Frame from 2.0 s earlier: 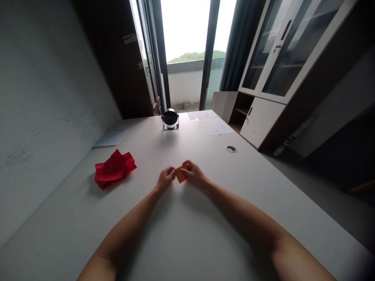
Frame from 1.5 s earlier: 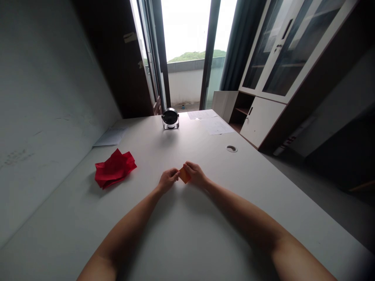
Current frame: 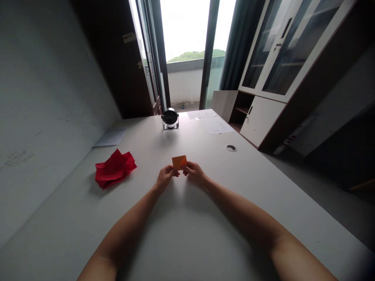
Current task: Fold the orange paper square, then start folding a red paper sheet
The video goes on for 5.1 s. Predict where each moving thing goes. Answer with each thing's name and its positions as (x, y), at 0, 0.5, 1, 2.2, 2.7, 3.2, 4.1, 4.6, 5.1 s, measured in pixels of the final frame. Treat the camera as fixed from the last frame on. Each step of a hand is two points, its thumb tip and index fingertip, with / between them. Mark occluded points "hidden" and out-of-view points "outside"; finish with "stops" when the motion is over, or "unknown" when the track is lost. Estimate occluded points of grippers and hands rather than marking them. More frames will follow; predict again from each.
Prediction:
orange paper square: (179, 162) (178, 161) (177, 162) (179, 166) (179, 170) (180, 172) stops
left hand: (177, 169)/(177, 171) (174, 167)/(175, 169) (177, 169)/(178, 169) (175, 168)/(176, 162) (177, 170)/(180, 168) (177, 169)/(179, 172) stops

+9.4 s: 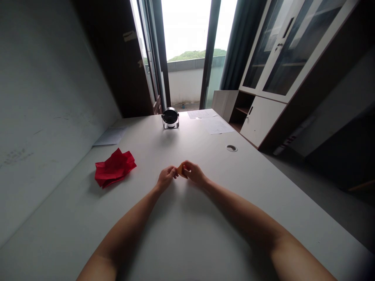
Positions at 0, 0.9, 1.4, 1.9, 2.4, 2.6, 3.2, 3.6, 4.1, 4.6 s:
left hand: (176, 168)/(179, 173) (177, 170)/(178, 175) (175, 168)/(175, 174) (176, 169)/(176, 169) (177, 170)/(178, 170) (176, 170)/(176, 170) (177, 172)/(178, 172) (171, 167)/(171, 167) stops

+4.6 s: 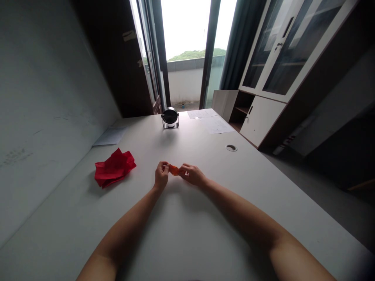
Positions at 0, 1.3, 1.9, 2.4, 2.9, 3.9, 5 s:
left hand: (169, 165)/(169, 166) (173, 166)/(176, 169) (171, 165)/(175, 169) (177, 169)/(177, 169) stops

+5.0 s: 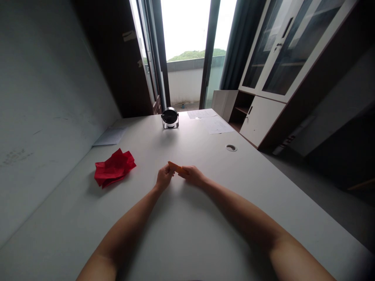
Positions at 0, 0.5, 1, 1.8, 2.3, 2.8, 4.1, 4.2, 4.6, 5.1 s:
orange paper square: (176, 168) (175, 167) (175, 166) (175, 165) (175, 165) (175, 165) (175, 165) (175, 165) (191, 151) (204, 149)
right hand: (180, 174)/(185, 176) (181, 173)/(188, 175) (181, 173)/(187, 175) (181, 172)/(188, 175) (181, 171)/(186, 175) (182, 172)/(186, 175) (184, 167)/(182, 167) (184, 166)/(183, 166) (198, 158)/(195, 157) (212, 153)/(209, 153)

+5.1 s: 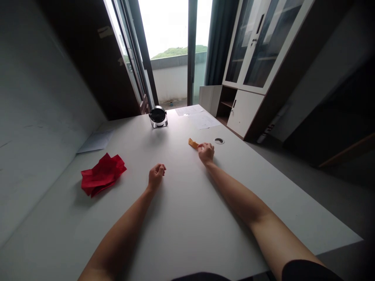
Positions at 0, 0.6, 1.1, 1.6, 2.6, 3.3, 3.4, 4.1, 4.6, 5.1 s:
creased red paper sheet: (104, 173) (104, 173) (104, 173) (104, 173) (102, 174) (105, 171) (105, 170) (87, 165) (162, 158) (164, 160)
left hand: (163, 166)/(165, 171) (163, 166)/(165, 171) (163, 166)/(165, 171) (163, 166)/(166, 171) (115, 167)/(112, 170) (110, 165)/(109, 172) (109, 165)/(110, 171) (106, 158)/(106, 162) (166, 163)/(169, 168) (168, 169)/(172, 169)
right hand: (201, 148)/(199, 148) (202, 146)/(202, 142) (197, 147)/(199, 143) (202, 143)/(203, 140) (173, 164)/(172, 167) (174, 165)/(172, 167) (174, 165)/(172, 166) (173, 164)/(172, 166) (177, 155)/(176, 158) (175, 162)/(172, 155)

